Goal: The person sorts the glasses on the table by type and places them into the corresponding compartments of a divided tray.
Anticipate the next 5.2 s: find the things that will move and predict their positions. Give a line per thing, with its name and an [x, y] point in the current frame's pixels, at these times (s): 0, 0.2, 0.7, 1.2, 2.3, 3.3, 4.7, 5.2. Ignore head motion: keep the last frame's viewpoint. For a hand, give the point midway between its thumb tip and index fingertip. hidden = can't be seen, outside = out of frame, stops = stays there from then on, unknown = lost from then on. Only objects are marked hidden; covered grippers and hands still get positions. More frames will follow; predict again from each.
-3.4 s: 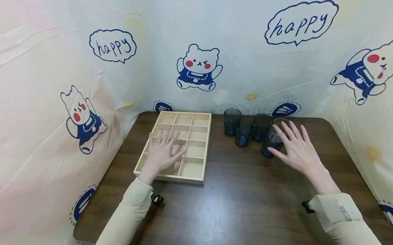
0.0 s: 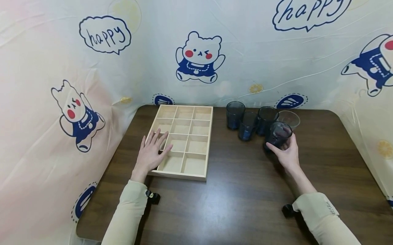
dark gray translucent glass: [278, 137] [277, 138] [273, 140] [269, 140] [256, 143] [243, 142] [219, 126] [212, 119]
right hand: [270, 135] [270, 136] [268, 136] [264, 137] [251, 138] [239, 137] [214, 121] [207, 114]

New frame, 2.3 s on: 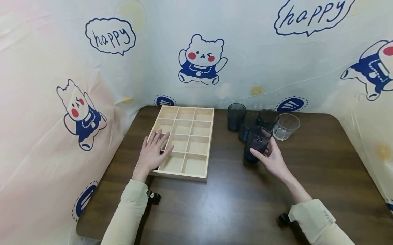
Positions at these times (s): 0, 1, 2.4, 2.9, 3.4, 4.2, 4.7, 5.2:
dark gray translucent glass: [257, 144] [245, 143] [221, 127] [214, 120] [211, 114] [205, 109] [203, 105] [201, 108]
right hand: [252, 140] [240, 138] [216, 122] [209, 116] [206, 110] [201, 104] [200, 102] [196, 106]

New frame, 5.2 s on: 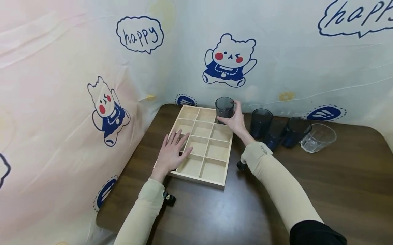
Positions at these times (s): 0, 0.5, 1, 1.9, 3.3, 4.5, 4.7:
right hand: [219, 108] [220, 112] [221, 113] [226, 116] [238, 138] [275, 155] [280, 154]

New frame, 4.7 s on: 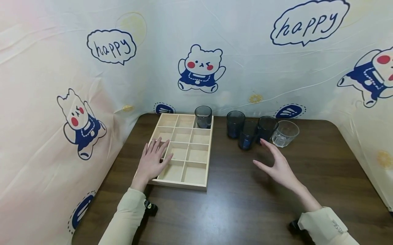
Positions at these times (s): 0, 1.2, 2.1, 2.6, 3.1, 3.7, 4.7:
dark gray translucent glass: [247, 135] [247, 135] [247, 135] [247, 136] [248, 135] [248, 137] [247, 144]
right hand: [252, 150] [252, 144] [247, 140] [243, 137] [241, 134] [241, 135] [241, 140]

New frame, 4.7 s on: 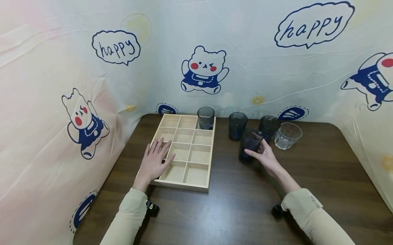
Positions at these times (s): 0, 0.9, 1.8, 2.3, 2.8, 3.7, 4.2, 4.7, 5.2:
dark gray translucent glass: [249, 146] [248, 146] [238, 143] [229, 140] [218, 134] [209, 128] [206, 128] [204, 129] [203, 130]
right hand: [244, 141] [242, 140] [233, 139] [223, 134] [211, 129] [202, 125] [199, 127] [197, 127] [197, 129]

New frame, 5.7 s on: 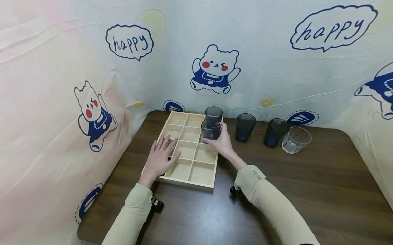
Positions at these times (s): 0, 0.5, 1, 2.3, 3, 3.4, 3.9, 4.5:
right hand: [204, 131] [204, 133] [204, 132] [220, 130] [238, 123] [241, 124] [242, 122] [242, 117]

